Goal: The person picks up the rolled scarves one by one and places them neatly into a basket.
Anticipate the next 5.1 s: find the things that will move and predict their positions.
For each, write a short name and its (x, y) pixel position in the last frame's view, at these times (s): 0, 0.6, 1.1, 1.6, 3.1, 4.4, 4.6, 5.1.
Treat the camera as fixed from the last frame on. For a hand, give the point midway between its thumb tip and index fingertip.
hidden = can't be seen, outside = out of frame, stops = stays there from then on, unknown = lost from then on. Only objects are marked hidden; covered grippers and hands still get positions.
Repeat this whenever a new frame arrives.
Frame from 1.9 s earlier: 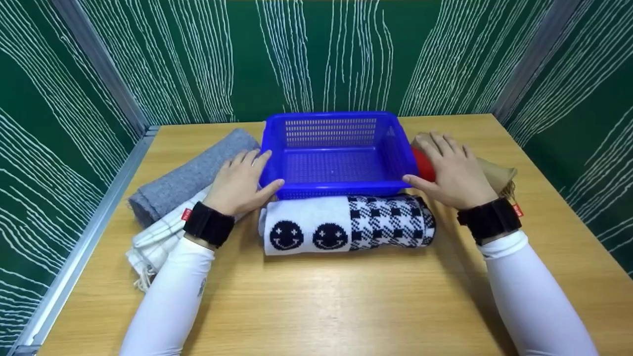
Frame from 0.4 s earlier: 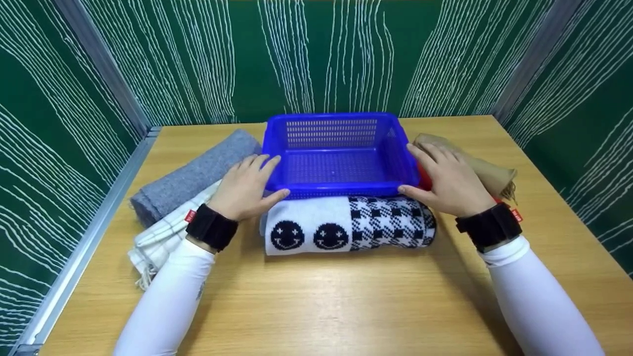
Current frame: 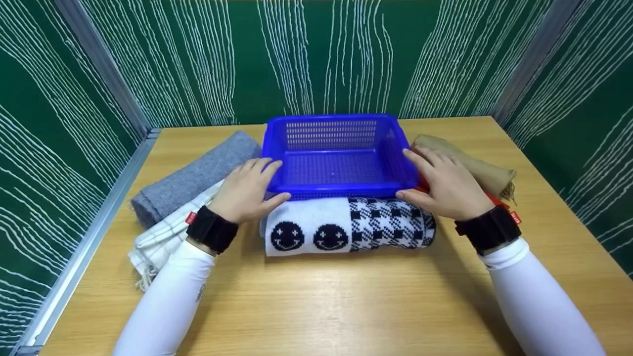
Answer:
left hand: (298, 177) (303, 182) (306, 187) (310, 192) (316, 206) (322, 215) (323, 216) (325, 220)
right hand: (414, 169) (410, 175) (407, 179) (404, 186) (398, 203) (394, 216) stops

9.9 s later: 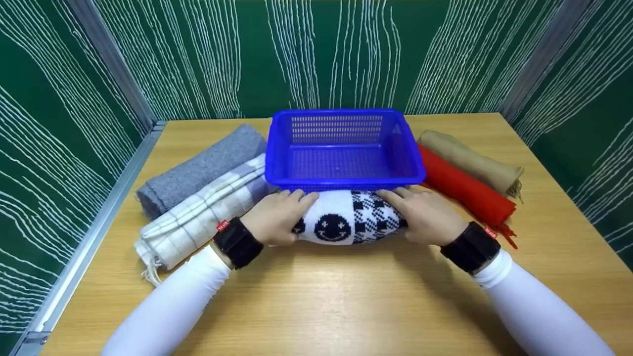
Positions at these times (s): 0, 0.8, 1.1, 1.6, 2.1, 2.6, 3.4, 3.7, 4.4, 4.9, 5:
black and white smiley houndstooth scarf: (351, 218) (351, 215) (351, 214) (353, 212) (352, 211) (353, 207) (353, 203) (354, 201) (355, 194) (355, 190) (355, 189)
left hand: (320, 213) (319, 211) (319, 210) (319, 209) (318, 206) (318, 203) (318, 199) (318, 196) (321, 190) stops
right hand: (403, 205) (405, 203) (406, 203) (406, 202) (408, 199) (410, 196) (406, 194) (405, 194) (406, 187) (409, 182) (408, 180)

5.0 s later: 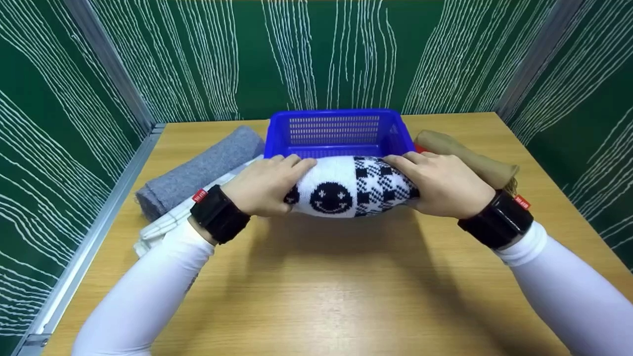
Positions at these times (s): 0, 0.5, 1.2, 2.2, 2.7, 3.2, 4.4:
black and white smiley houndstooth scarf: (352, 187) (352, 180) (350, 173) (348, 163) (348, 158) (349, 152) (348, 147)
left hand: (320, 186) (316, 178) (316, 171) (313, 159) (314, 154) (316, 150) (317, 144)
right hand: (405, 178) (404, 173) (402, 166) (399, 154) (398, 151) (401, 145) (398, 140)

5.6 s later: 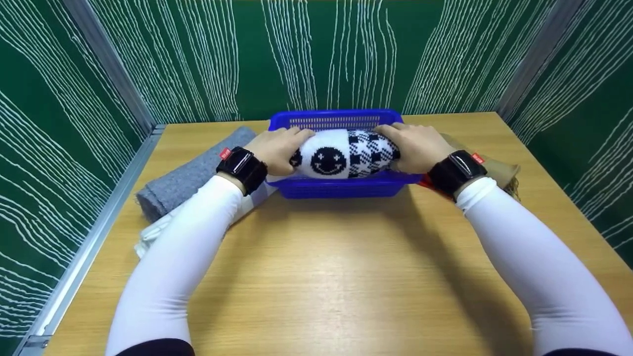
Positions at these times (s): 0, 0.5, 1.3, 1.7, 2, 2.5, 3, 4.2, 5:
black and white smiley houndstooth scarf: (346, 153) (346, 156) (345, 158) (344, 158) (345, 157) (344, 160) (343, 163) stops
left hand: (320, 151) (320, 153) (319, 155) (320, 155) (321, 156) (319, 156) (321, 160) (321, 166) (322, 168)
right hand: (396, 147) (394, 149) (391, 155) (393, 154) (394, 152) (395, 154) (394, 156) (388, 163) (387, 164)

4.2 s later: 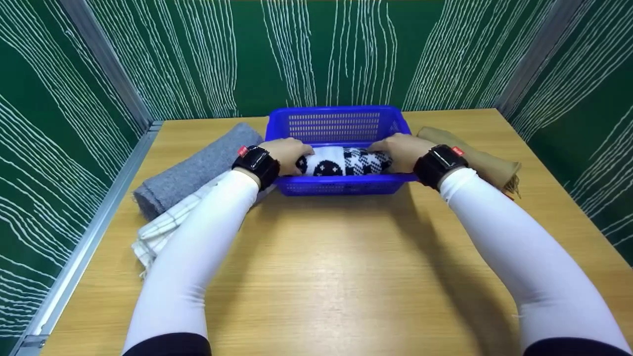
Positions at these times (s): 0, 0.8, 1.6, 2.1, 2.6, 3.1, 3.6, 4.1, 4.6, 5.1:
left hand: (321, 163) (322, 165) (318, 154) (310, 146) (306, 145) (304, 150) (298, 155) (289, 163) (282, 168) (273, 174)
right hand: (389, 161) (387, 161) (389, 154) (383, 146) (376, 150) (367, 156) (359, 160) (354, 163) (350, 166) (344, 169)

